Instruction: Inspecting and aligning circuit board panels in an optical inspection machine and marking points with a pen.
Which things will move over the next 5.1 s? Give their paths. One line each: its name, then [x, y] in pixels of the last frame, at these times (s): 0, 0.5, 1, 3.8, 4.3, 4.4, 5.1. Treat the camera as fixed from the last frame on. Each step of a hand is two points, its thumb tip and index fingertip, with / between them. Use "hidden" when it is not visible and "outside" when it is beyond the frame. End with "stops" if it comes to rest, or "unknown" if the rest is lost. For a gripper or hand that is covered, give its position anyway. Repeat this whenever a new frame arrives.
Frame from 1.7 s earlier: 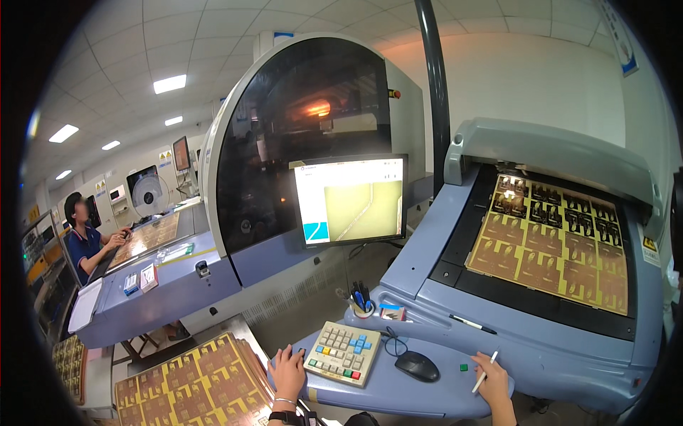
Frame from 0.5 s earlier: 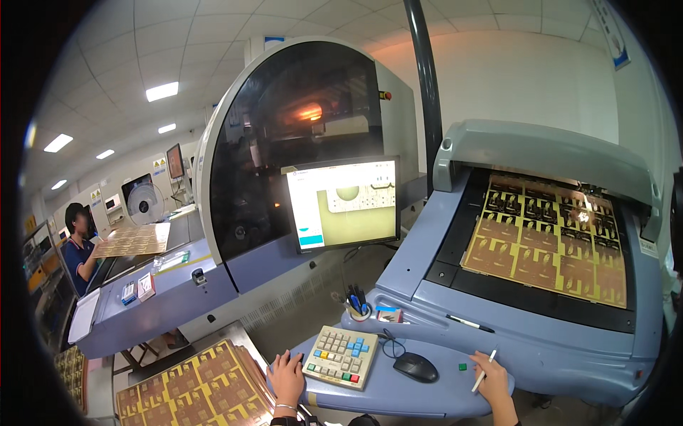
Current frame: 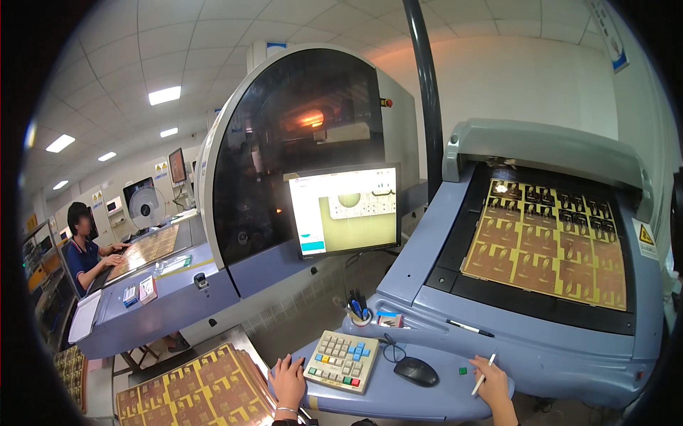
white pen-like tool: [483, 375] [484, 372] [552, 295] hidden hidden hidden hidden
copper and yellow circuit board panel: [191, 395] [191, 395] [191, 412] [554, 243] [560, 253] [559, 258] [555, 258]
left hand: [301, 368]/[301, 361] [298, 368]/[297, 358] outside/[242, 419] [476, 262]/[482, 262] [487, 270]/[491, 271] [487, 272]/[492, 272] [491, 273]/[499, 277]
right hand: [477, 372]/[473, 362] [476, 369]/[473, 360] [541, 307]/[546, 281] unknown

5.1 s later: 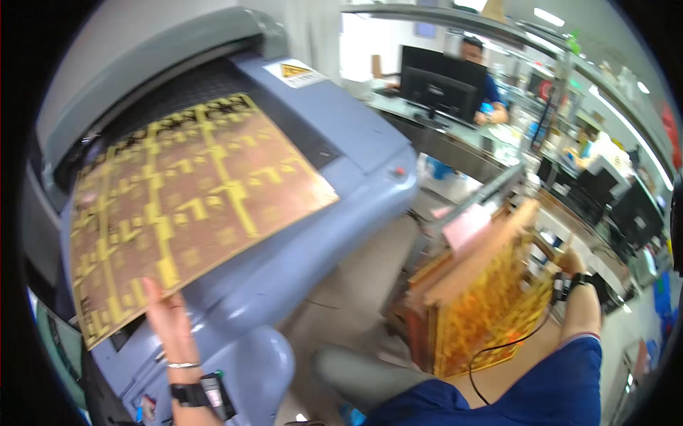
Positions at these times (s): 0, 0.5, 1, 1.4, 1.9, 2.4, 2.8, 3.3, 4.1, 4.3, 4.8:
white pen-like tool: [498, 234] [347, 150] [313, 121] [295, 137] [240, 192] [189, 226] [226, 343] [246, 356] [247, 347] stops
copper and yellow circuit board panel: [176, 197] [154, 193] [161, 169] [155, 174] [155, 184] [147, 193] [89, 265] stops
left hand: [143, 280]/[153, 272] [180, 250]/[187, 240] [158, 232]/[174, 234] [168, 294]/[151, 278] [154, 389]/[147, 373] unknown
right hand: [569, 258]/[572, 260] [332, 153]/[335, 140] [304, 126]/[301, 121] [292, 139]/[287, 129] [236, 206]/[227, 194] [186, 234]/[176, 222] [220, 348]/[196, 340] [240, 357]/[221, 355] [240, 347]/[221, 344] stops

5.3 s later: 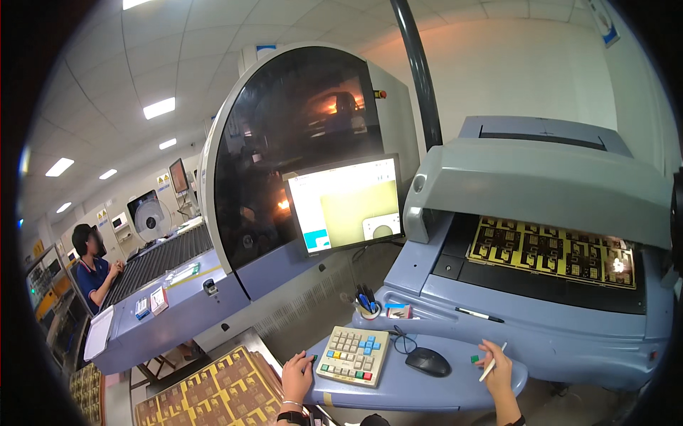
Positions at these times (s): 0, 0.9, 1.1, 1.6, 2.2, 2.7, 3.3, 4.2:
white pen-like tool: [493, 362] [495, 359] [495, 360] [548, 336] [633, 297] [633, 286] [628, 281] [632, 287]
left hand: [310, 364]/[311, 358] [310, 364]/[313, 358] [310, 364]/[312, 357] [308, 362]/[311, 357] [298, 362]/[296, 356] [302, 363]/[304, 358] [301, 365]/[303, 359] [532, 318]/[541, 311]
right hand: [487, 353]/[484, 343] [490, 360]/[485, 345] [490, 358]/[485, 345] [531, 326]/[526, 320] [630, 284]/[630, 281] [627, 280]/[626, 281] [621, 277]/[622, 274] [624, 281]/[626, 284]

